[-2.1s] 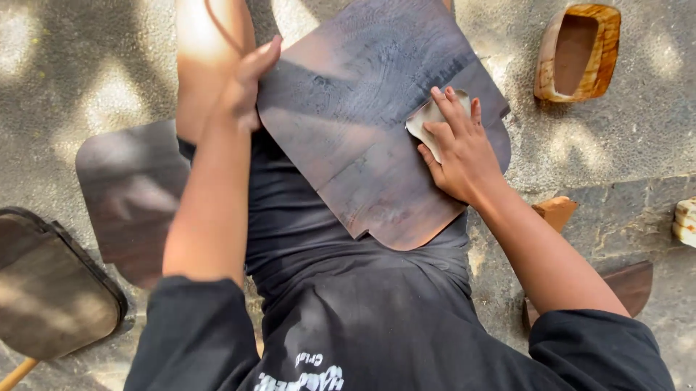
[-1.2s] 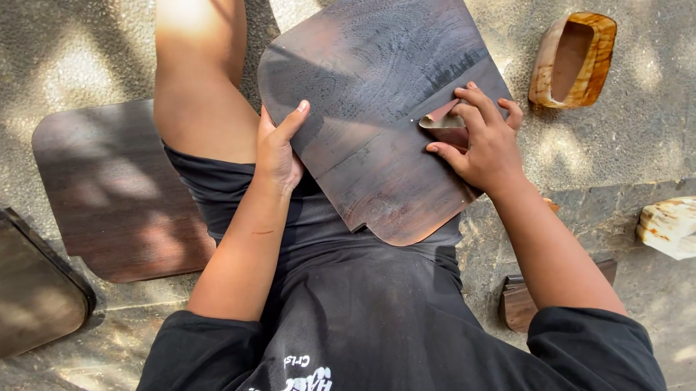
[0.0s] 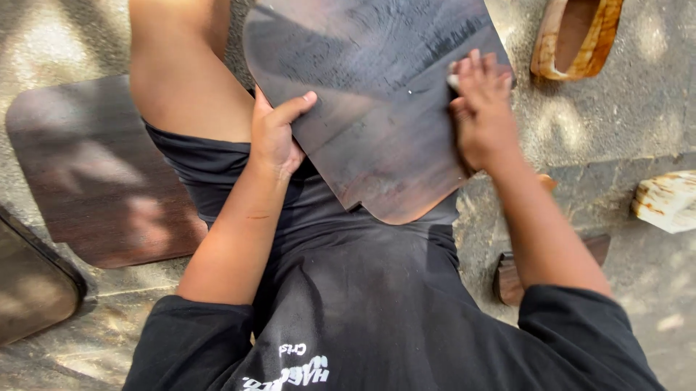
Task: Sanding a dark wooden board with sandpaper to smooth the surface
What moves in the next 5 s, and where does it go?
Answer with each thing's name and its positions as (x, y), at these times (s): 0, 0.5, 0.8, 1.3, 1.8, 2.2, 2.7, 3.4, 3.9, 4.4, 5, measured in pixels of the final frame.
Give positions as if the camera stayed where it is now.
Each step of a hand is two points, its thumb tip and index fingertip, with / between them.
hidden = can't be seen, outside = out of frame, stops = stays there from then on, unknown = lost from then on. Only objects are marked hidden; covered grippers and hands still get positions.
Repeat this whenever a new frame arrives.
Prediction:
dark wooden board: (378, 85) (393, 93) (397, 104) (424, 89) (467, 100) (463, 102) (469, 81) (457, 76) (457, 82) (446, 93) (451, 105)
folded sandpaper: (470, 83) (493, 146) (498, 170) (515, 180) (501, 207) (544, 149) (467, 126) (574, 86) (433, 110) outside outside
left hand: (307, 103)/(287, 67) (304, 103)/(285, 60) (314, 94)/(293, 57) (326, 121)/(320, 80) (354, 181)/(343, 141) (361, 166)/(350, 123) (378, 158)/(379, 116) (358, 77)/(335, 37) (349, 94)/(322, 33) (352, 102)/(323, 43) (340, 97)/(302, 42)
right hand: (447, 117)/(443, 87) (465, 185)/(455, 155) (477, 193)/(477, 164) (474, 200)/(479, 171) (466, 223)/(480, 194) (492, 168)/(515, 134) (458, 143)/(457, 107) (516, 109)/(552, 71) (423, 131)/(423, 80) (502, 22)/outside outside

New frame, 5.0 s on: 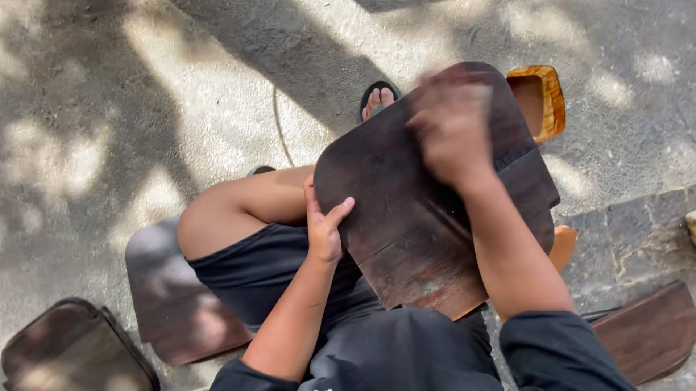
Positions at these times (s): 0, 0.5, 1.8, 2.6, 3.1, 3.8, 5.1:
dark wooden board: (433, 190) (427, 191) (419, 174) (423, 161) (423, 161) (424, 166) (417, 179)
folded sandpaper: (451, 98) (494, 77) (495, 171) (502, 243) (508, 202) (510, 166) (445, 99)
left hand: (350, 200)/(320, 172) (338, 203)/(321, 171) (340, 185)/(309, 154) (340, 157)/(313, 137) (338, 163)/(309, 141) (337, 175)/(318, 143) (335, 189)/(318, 156)
right hand: (412, 125)/(415, 92) (469, 100)/(468, 69) (477, 193)/(469, 185) (477, 260)/(478, 232) (482, 206)/(495, 177) (485, 175)/(489, 145) (417, 109)/(416, 75)

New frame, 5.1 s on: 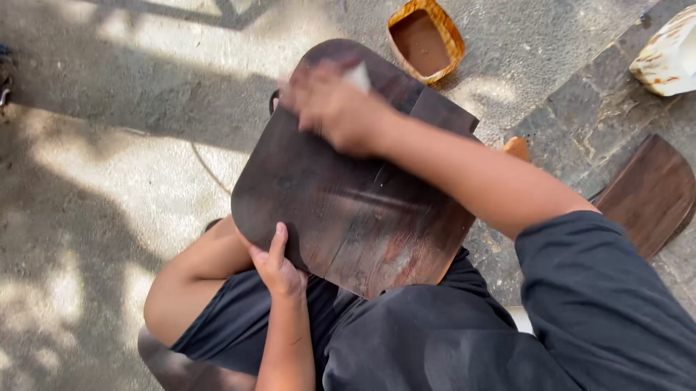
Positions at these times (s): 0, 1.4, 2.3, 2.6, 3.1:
dark wooden board: (353, 172) (400, 180) (392, 150) (374, 149) (384, 150)
folded sandpaper: (332, 85) (642, 92) (460, 171) (471, 126) (404, 207)
left hand: (279, 227)/(248, 205) (391, 282)/(414, 274) (354, 196)/(334, 178) (329, 219)/(330, 206) (339, 221)/(339, 206)
right hand: (311, 109)/(289, 79) (613, 135)/(605, 118) (433, 191)/(435, 156) (444, 151)/(441, 116) (399, 220)/(380, 201)

